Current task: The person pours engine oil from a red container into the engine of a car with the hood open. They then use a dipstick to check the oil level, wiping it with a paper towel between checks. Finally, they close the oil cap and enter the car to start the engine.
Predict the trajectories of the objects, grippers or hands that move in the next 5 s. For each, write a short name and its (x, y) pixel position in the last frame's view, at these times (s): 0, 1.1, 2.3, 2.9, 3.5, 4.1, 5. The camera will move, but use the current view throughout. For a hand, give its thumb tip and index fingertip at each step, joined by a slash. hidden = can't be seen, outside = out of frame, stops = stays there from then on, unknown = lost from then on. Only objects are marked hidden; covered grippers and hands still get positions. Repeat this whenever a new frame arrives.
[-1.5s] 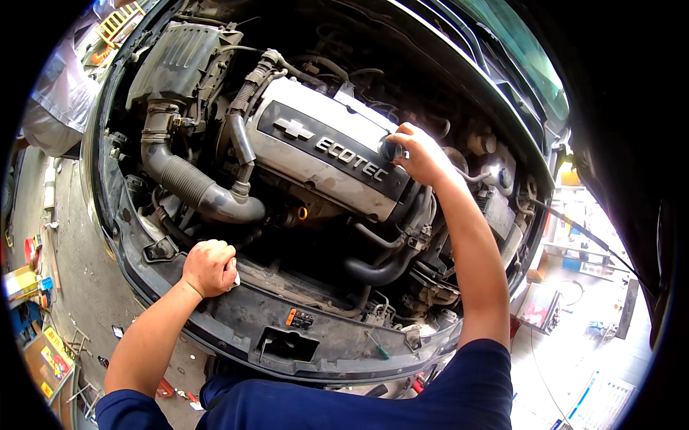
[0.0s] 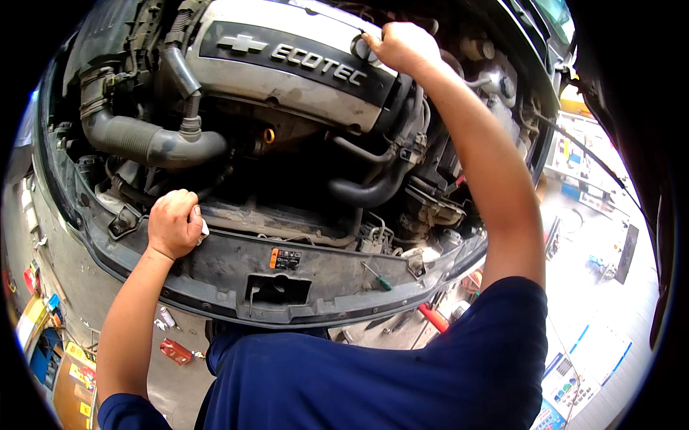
crumpled white paper towel: (202, 227) (207, 228) (210, 340) (228, 409) hidden hidden hidden
left hand: (197, 210)/(191, 210) (201, 212)/(193, 210) (202, 336)/(197, 330) (215, 407)/(223, 407) (401, 397)/(407, 393) (484, 318)/(479, 311) (537, 223)/(534, 220)
right hand: (368, 36)/(389, 37) (365, 55)/(383, 57) (367, 287)/(371, 278) (222, 388)/(219, 374) (401, 378)/(381, 383) (497, 341)/(494, 321) (553, 246)/(546, 235)

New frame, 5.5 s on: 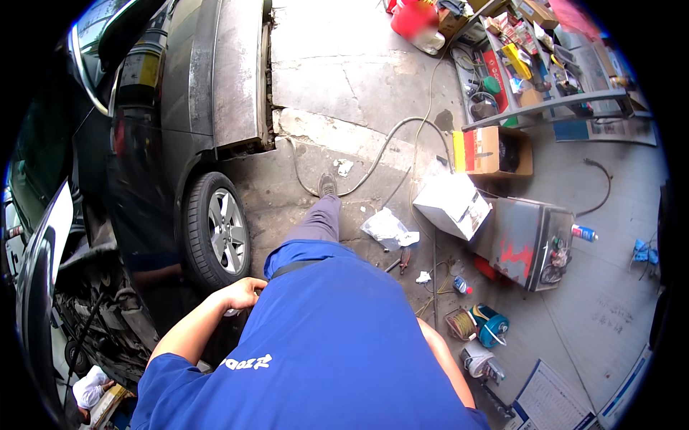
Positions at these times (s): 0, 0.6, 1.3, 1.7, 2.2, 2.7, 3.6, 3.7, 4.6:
black driver's car door: (151, 54) (151, 54) (151, 54) (151, 54) (151, 54) (153, 43) (209, 24) (208, 25) (126, 39)
left hand: (268, 304)/(273, 293) (317, 156)/(320, 155) (340, 48)/(340, 53) outside outside outside outside outside outside
right hand: (393, 333)/(391, 330) (437, 160)/(427, 155) (428, 33)/(424, 36) outside outside outside outside outside outside

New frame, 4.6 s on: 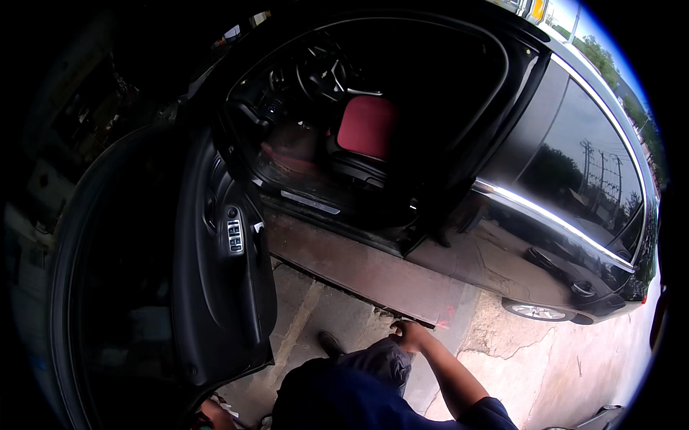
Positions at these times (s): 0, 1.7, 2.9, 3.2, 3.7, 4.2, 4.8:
left hand: (202, 389)/(208, 390) (359, 146)/(358, 142) (363, 156)/(363, 148) (364, 155)/(363, 147) (364, 155)/(363, 146) (362, 155)/(361, 147) (363, 146)/(363, 140)
right hand: (391, 337)/(392, 326) (375, 137)/(373, 136) (334, 84)/(334, 85) (333, 80)/(332, 82) (333, 76)/(331, 79) (351, 73)/(347, 76) (357, 170)/(355, 175)

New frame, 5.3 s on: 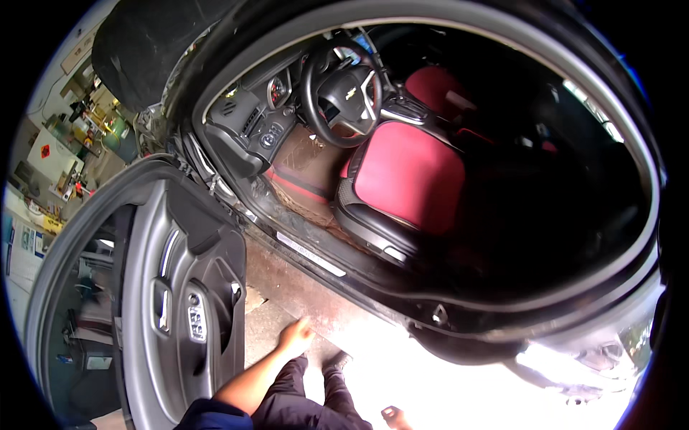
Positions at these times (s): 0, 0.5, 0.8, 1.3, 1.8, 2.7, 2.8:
black driver's car door: (151, 306) (151, 306) (151, 306) (122, 315) (158, 333) (182, 329) (182, 330)
left hand: (314, 331)/(310, 321) outside outside unknown
right hand: (381, 413)/(383, 412) (411, 419)/(408, 420) outside outside (481, 427)/(479, 428) stops

